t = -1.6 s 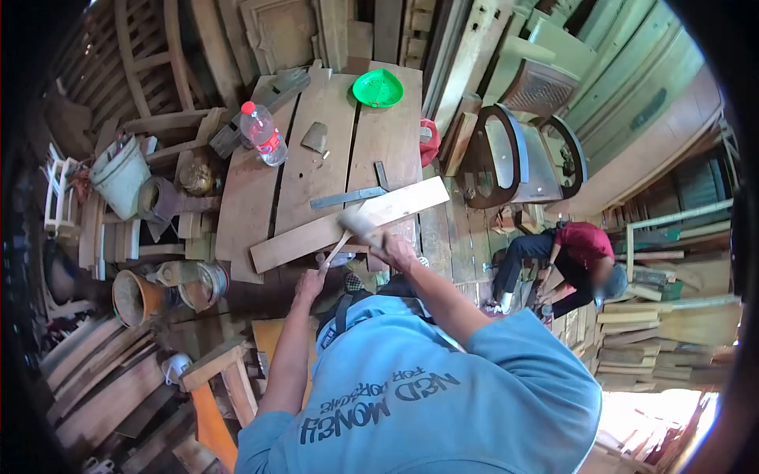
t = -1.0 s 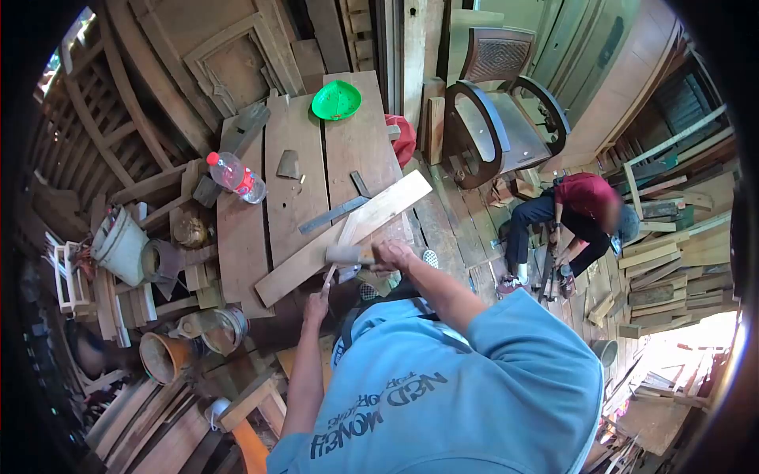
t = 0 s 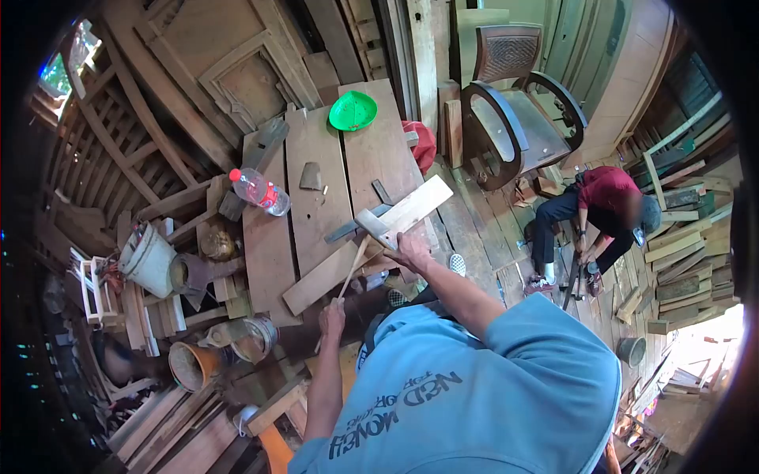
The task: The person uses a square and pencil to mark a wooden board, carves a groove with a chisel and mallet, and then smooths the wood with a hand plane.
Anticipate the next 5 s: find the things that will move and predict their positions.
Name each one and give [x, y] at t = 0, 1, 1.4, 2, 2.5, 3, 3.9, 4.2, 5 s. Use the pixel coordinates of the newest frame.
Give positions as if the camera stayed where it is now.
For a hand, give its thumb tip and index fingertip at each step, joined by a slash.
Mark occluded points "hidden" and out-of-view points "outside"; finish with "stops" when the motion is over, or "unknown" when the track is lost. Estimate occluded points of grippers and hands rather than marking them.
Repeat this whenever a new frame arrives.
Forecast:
wooden sanding block: [377, 231] [386, 238] [376, 243] [384, 246] [377, 252] [378, 252] [385, 249] [379, 253] [392, 259]
thin wooden spatula: [353, 269] [349, 267] [349, 259] [357, 248] [353, 231] [364, 229] [362, 251] stops
left hand: [342, 299]/[338, 305] [342, 298]/[340, 300] [343, 289]/[335, 288] [344, 284]/[338, 286] [334, 251]/[325, 250] [349, 244]/[341, 242] [349, 250]/[340, 242] stops
right hand: [386, 253]/[401, 243] [401, 258]/[409, 252] [386, 270]/[396, 248] [395, 274]/[389, 250] [382, 283]/[379, 258] [396, 281]/[386, 259] [404, 272]/[391, 252] [399, 272]/[386, 254] [399, 263]/[403, 243]

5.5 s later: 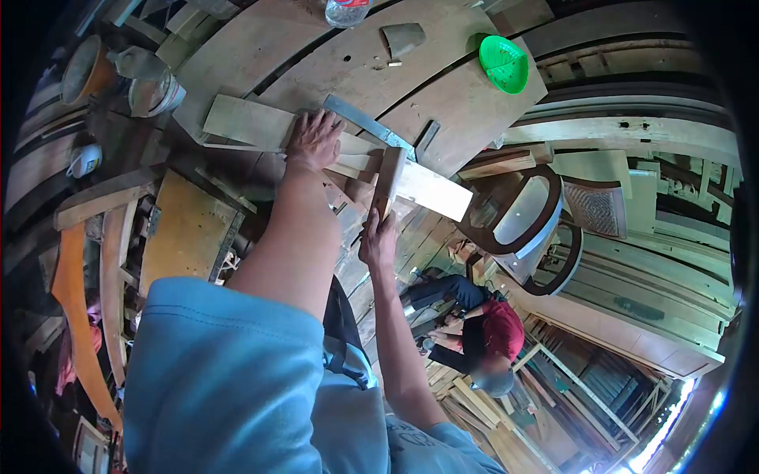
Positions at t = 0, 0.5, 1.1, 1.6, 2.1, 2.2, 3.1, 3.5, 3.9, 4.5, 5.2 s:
wooden sanding block: [384, 196] [387, 196] [353, 196] [397, 184] [369, 179] [360, 180] [392, 190] [389, 181] [396, 176] [360, 179] [392, 187]
thin wooden spatula: [340, 161] [339, 159] [337, 160] [338, 159] [335, 160] [334, 161] [347, 160] [340, 153] [311, 147] [310, 149] [323, 153]
left hand: [334, 143]/[339, 123] [335, 142]/[339, 121] [336, 145]/[342, 124] [335, 144]/[340, 125] [331, 141]/[338, 126] [331, 138]/[338, 124] [331, 137]/[337, 127] [331, 128]/[333, 122] [300, 121]/[303, 106] [299, 123]/[303, 109] [299, 128]/[303, 111]
right hand: [374, 209]/[378, 214] [369, 213]/[379, 215] [354, 222]/[365, 221] [379, 218]/[419, 206] [349, 214]/[388, 201] [353, 217]/[390, 208] [369, 222]/[407, 214] [368, 215]/[405, 201] [357, 197]/[399, 195] [331, 205]/[369, 195] [362, 206]/[402, 205]

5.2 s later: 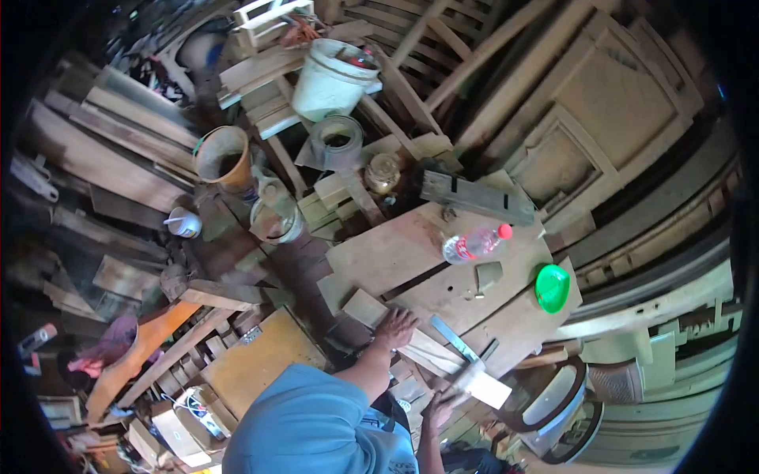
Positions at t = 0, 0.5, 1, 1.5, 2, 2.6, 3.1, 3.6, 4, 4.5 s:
wooden sanding block: [460, 383] [440, 370] [430, 371] [430, 371] [430, 371] [452, 379] [457, 378] [454, 377] [426, 368] [424, 377]
right hand: [438, 393]/[463, 395] [425, 388]/[449, 378] [412, 394]/[435, 379] [417, 391]/[444, 375] [418, 395]/[444, 377] [428, 393]/[450, 390] [433, 393]/[461, 391] [427, 399]/[455, 387] [412, 392]/[440, 377] [411, 399]/[438, 385]

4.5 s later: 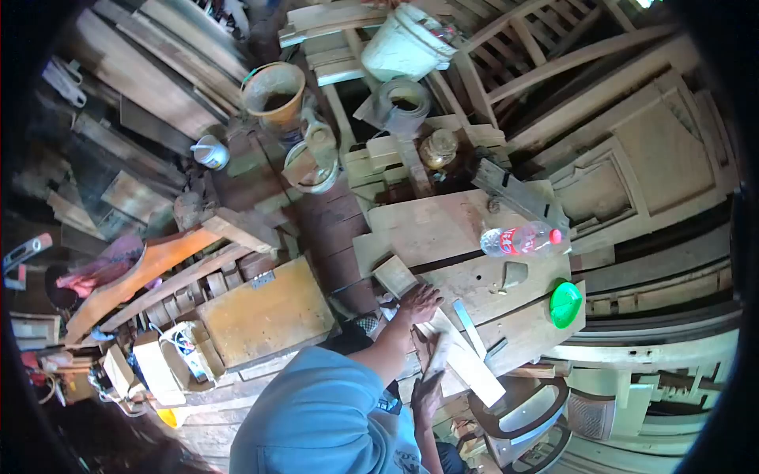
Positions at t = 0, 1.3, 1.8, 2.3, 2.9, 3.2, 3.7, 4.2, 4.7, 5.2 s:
wooden sanding block: [436, 359] [444, 364] [442, 364] [434, 356] [446, 359] [457, 366] [455, 362] [449, 365] [460, 378] [459, 377]
thin wooden spatula: [427, 331] [430, 336] [431, 333] [448, 329] [435, 329] [437, 332] [435, 332] [433, 332] [439, 330] [440, 333]
right hand: [418, 379]/[449, 370] [427, 383]/[453, 376] [432, 378]/[457, 377] [430, 376]/[458, 374] [424, 378]/[450, 371] [429, 380]/[456, 377] [423, 377]/[451, 371] [426, 380]/[453, 377] [436, 391]/[461, 389] [428, 385]/[454, 385]

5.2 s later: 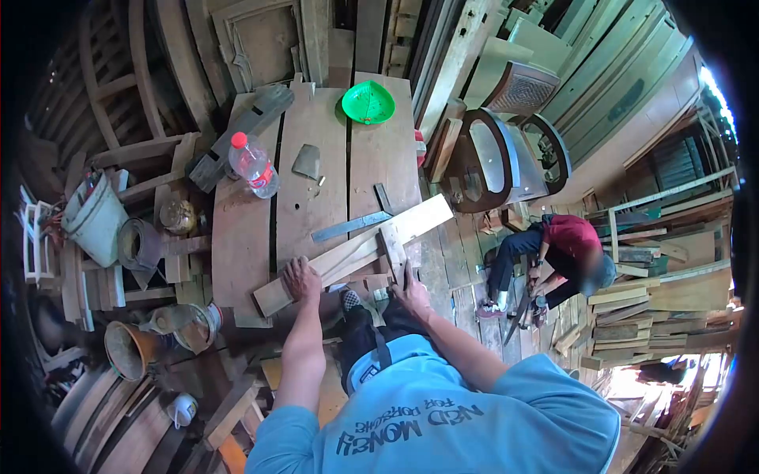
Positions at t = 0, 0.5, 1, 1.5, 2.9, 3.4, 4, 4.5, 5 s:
wooden sanding block: [395, 254] [382, 256] [375, 263] [372, 255] [421, 255] [367, 270] [362, 272] [382, 254] [365, 238]
thin wooden spatula: [342, 263] [340, 255] [345, 247] [346, 244] [341, 252] [333, 259] [329, 258] [326, 258] [322, 260]
left hand: [307, 265]/[302, 259] [306, 266]/[303, 261] [308, 265]/[305, 261] [308, 266]/[305, 261] [307, 286]/[305, 284] [305, 275]/[282, 263] unknown
right hand: [393, 290]/[403, 261] [390, 288]/[395, 258] [394, 290]/[396, 261] [392, 271]/[391, 244] [419, 284]/[438, 259] [386, 295]/[377, 277] [381, 288]/[380, 266] [393, 286]/[393, 259] [376, 266]/[374, 239]

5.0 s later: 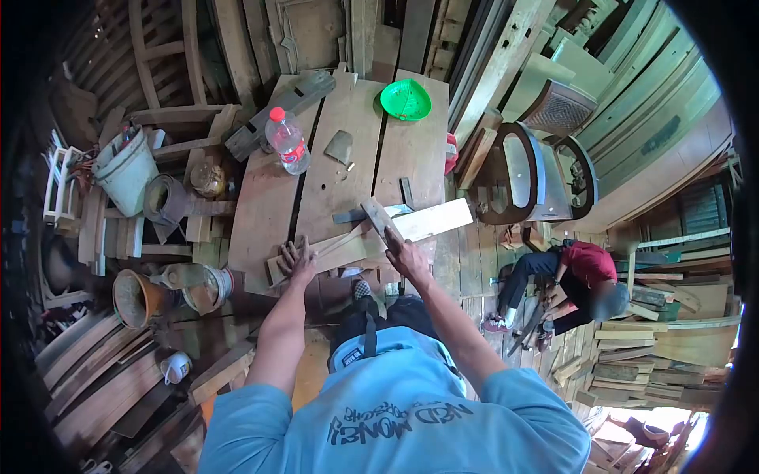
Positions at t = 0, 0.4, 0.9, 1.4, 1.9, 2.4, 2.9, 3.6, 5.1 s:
wooden sanding block: [383, 225] [394, 248] [376, 266] [399, 253] [379, 262] [366, 271] [377, 267] [392, 241] [363, 264]
right hand: [389, 254]/[391, 227] [397, 279]/[403, 252] [387, 287]/[389, 262] [390, 282]/[396, 259] [388, 292]/[387, 271] [385, 295]/[388, 276] [392, 297]/[395, 281] [389, 275]/[391, 251] [389, 281]/[386, 260]

